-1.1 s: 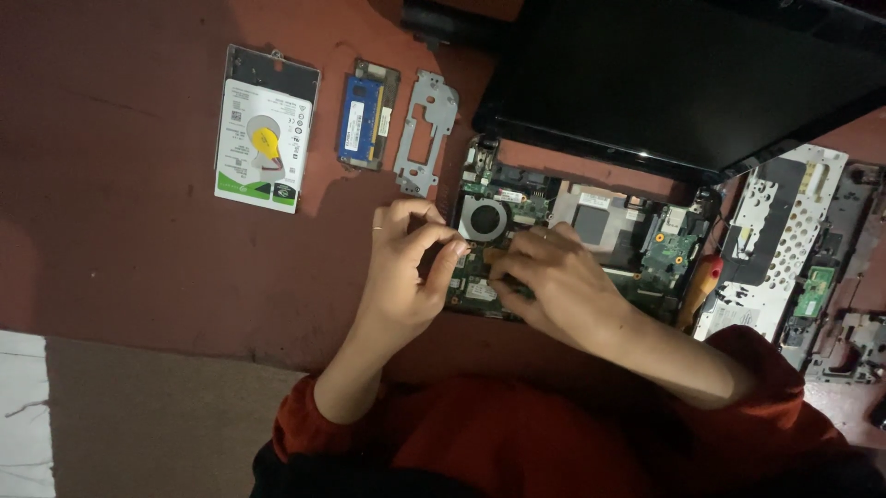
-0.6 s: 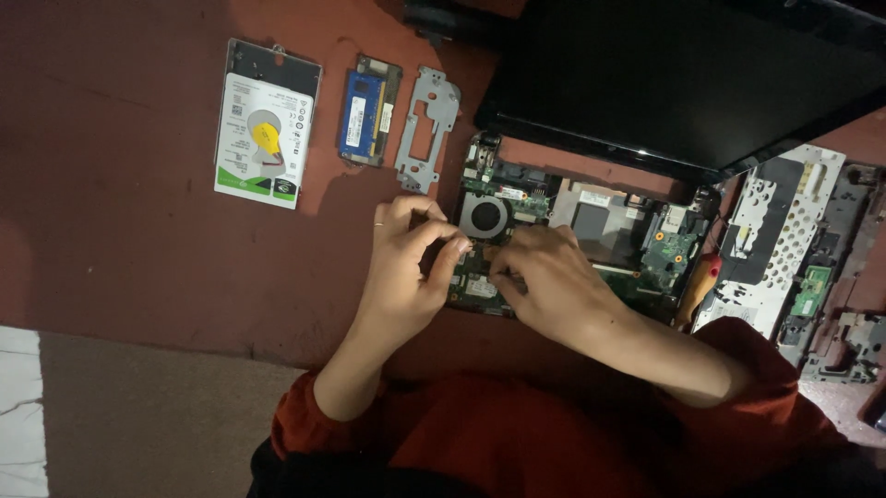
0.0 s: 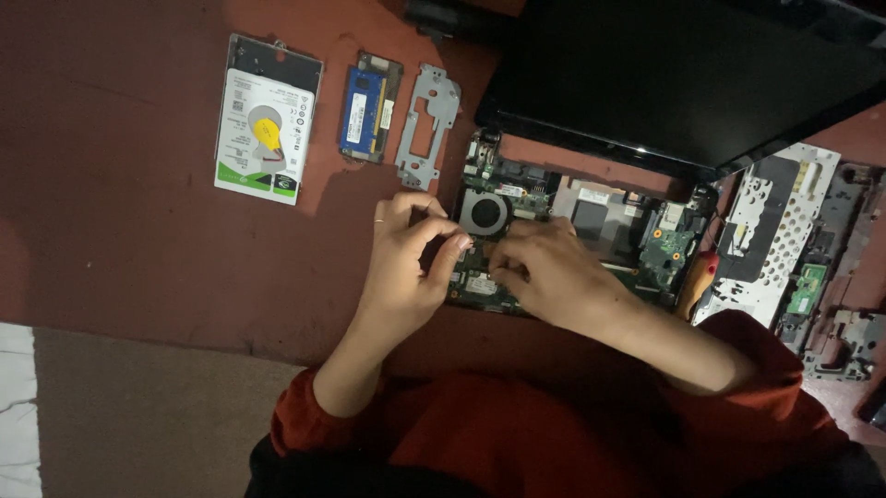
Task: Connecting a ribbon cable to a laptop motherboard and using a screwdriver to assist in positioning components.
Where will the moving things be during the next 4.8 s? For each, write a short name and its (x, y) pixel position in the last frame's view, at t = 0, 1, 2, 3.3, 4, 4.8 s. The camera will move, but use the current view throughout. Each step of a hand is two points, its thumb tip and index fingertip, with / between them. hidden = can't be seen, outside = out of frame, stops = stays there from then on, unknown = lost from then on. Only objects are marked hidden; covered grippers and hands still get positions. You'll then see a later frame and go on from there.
orange ribbon cable: (487, 249) hidden (496, 266) hidden hidden hidden
left hand: (467, 238)/(460, 246) (457, 235)/(452, 251) (465, 234)/(454, 244) (461, 236)/(452, 258) (464, 263)/(459, 267) (448, 277)/(447, 260)
right hand: (499, 274)/(501, 277) (503, 268)/(508, 277) (485, 272)/(501, 276) (502, 278)/(507, 255) (475, 258)/(476, 252) (476, 269)/(490, 271)

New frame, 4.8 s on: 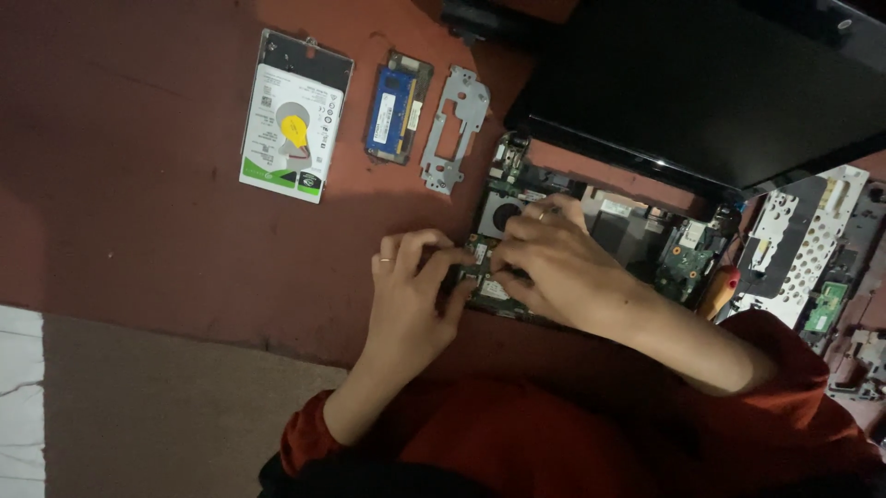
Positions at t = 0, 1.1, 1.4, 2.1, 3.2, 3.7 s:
left hand: (469, 281)/(470, 265) (470, 281)/(468, 263) (465, 282)/(466, 265) (506, 281)/(488, 283) (516, 289)/(487, 275) (506, 257)/(516, 247)
right hand: (497, 274)/(511, 277) (496, 268)/(504, 274) (508, 276)/(503, 255) (579, 302)/(583, 288) (565, 316)/(567, 307) (570, 318)/(568, 306)

